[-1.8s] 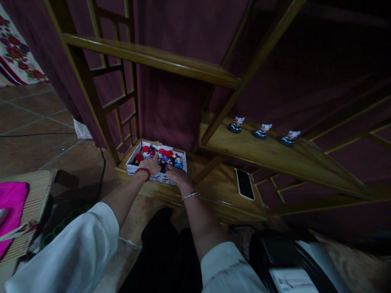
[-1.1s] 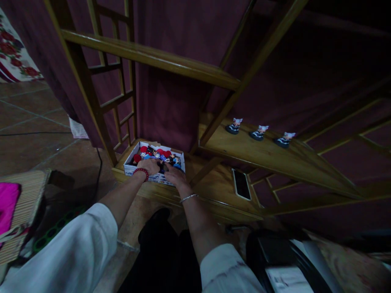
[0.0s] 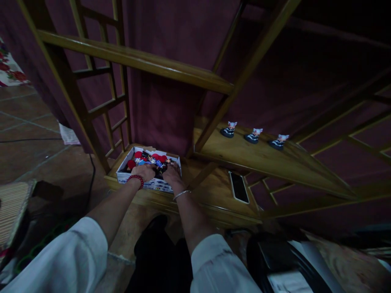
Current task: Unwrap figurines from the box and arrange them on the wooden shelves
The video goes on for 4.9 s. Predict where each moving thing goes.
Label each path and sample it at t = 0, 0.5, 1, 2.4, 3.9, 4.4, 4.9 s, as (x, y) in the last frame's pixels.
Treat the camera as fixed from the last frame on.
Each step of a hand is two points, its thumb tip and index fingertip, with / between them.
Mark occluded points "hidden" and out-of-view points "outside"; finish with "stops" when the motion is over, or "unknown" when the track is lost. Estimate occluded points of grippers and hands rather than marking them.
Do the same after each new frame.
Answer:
right hand: (163, 173)/(166, 164) (166, 172)/(169, 161) (169, 170)/(168, 161) (168, 164)/(168, 160) stops

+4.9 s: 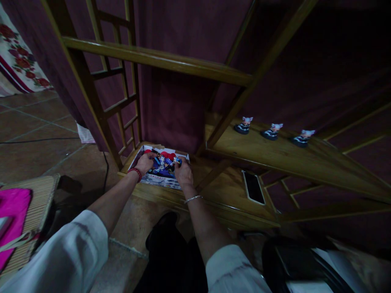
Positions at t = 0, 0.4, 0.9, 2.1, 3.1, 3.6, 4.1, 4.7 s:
small white and dark figurine: (178, 161) (178, 161) (178, 161) (177, 163) (175, 171) (171, 180) (172, 188) (181, 206)
round blue figurine base: hidden hidden hidden (155, 159) (156, 167) (156, 172) (159, 188) (170, 218)
right hand: (177, 163)/(178, 159) (178, 163)/(177, 158) (177, 163)/(177, 159) (176, 164)/(174, 159) (174, 173)/(173, 167) (169, 181)/(169, 175) (169, 190)/(171, 183) (177, 209)/(179, 200)

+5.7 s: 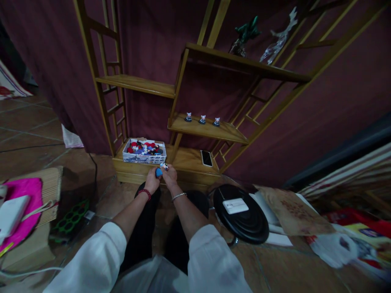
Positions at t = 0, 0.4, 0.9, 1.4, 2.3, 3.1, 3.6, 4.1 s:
small white and dark figurine: (164, 166) (170, 168) (168, 167) (167, 168) (173, 167) stops
left hand: (160, 176)/(158, 168) (166, 177)/(166, 169) (165, 176)/(165, 170) (163, 175)/(163, 170) (168, 172)/(166, 170) (167, 169)/(167, 170) (167, 169)/(166, 170) (162, 165)/(164, 168)
right hand: (163, 167)/(163, 167) (169, 168)/(170, 169) (167, 168)/(168, 169) (165, 169)/(166, 169) (172, 167)/(171, 168) (172, 167)/(172, 168) (173, 167)/(173, 168) (169, 167)/(169, 168)

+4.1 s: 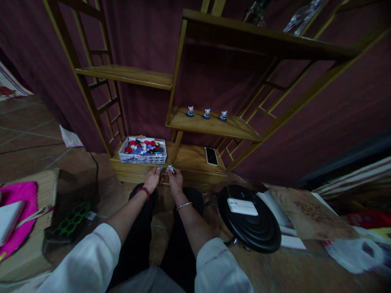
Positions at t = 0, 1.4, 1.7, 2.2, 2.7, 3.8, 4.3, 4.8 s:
small white and dark figurine: (171, 169) (163, 172) stops
left hand: (160, 168)/(163, 170) (157, 177)/(160, 176) (158, 178)/(160, 177) (159, 178)/(161, 177) (160, 179)/(164, 177) (159, 178)/(163, 177) stops
right hand: (169, 169)/(169, 170) (162, 174)/(164, 170) stops

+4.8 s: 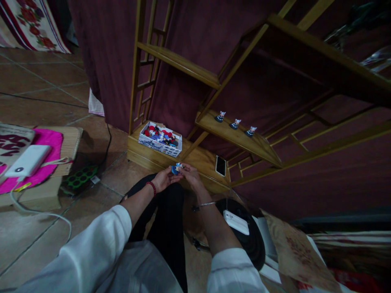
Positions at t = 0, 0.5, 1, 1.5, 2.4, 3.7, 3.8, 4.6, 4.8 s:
right hand: (178, 168)/(179, 164) (177, 168)/(178, 164) (177, 169)/(177, 165) (176, 169)/(176, 165) (176, 169)/(175, 166) (174, 172)/(172, 170) (175, 172)/(172, 170) (176, 172)/(175, 170) (177, 172)/(175, 169)

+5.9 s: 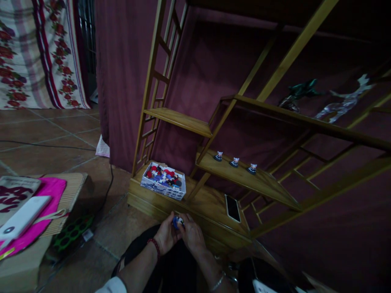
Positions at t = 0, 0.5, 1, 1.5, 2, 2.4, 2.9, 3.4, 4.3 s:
small white and dark figurine: (180, 221) (164, 209) (157, 210) (168, 212) (167, 212) (168, 215) (169, 214) (171, 214) (192, 201)
round blue figurine base: (175, 223) (160, 212) (154, 214) (164, 217) (163, 216) (165, 219) (166, 218) (167, 217) (187, 207)
left hand: (175, 213)/(180, 217) (157, 204)/(163, 207) (151, 204)/(157, 209) (160, 207)/(167, 212) (159, 207)/(165, 211) (161, 208)/(168, 213) (163, 208)/(169, 213) (167, 209)/(172, 215) (187, 196)/(193, 201)
right hand: (180, 223)/(177, 218) (164, 212)/(161, 207) (158, 213)/(154, 209) (167, 216)/(166, 209) (167, 215)/(165, 211) (167, 216)/(165, 212) (168, 217)/(167, 214) (172, 217)/(170, 216) (192, 206)/(191, 200)

